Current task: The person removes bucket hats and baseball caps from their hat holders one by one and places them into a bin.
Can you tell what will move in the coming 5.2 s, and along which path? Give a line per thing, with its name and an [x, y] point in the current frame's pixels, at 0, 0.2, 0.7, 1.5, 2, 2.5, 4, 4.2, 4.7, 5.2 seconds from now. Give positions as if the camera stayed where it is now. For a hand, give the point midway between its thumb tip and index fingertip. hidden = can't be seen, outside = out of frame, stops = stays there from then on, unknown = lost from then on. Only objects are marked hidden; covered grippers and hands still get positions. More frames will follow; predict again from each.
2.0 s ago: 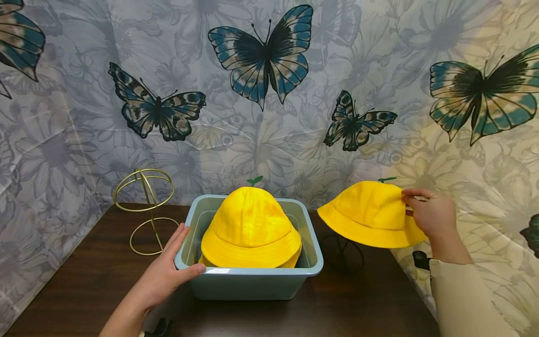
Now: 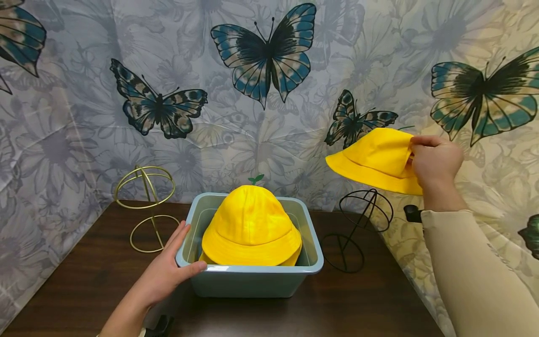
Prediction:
yellow bucket hat with green sprout: [380, 161] [368, 155] [320, 148] [256, 183] [250, 197] [250, 209] [251, 219] stops
right hand: [422, 140] [409, 131] [358, 124] [289, 155] [282, 171] [282, 190] [281, 196] [283, 211] [288, 227] [293, 235]

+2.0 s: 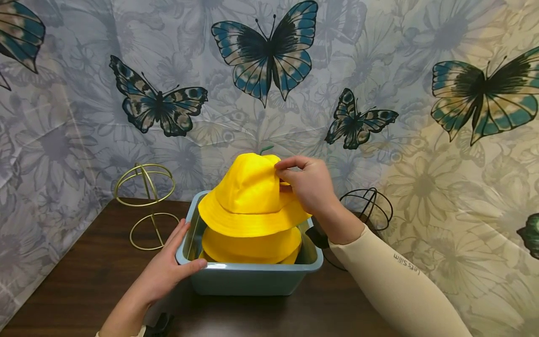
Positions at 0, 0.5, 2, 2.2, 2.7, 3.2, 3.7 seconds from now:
yellow bucket hat with green sprout: [251, 196] [250, 208] [251, 217] [251, 218] [251, 219] [251, 221] [246, 228]
right hand: [283, 170] [283, 188] [282, 195] [284, 210] [288, 226] [293, 234] [290, 241]

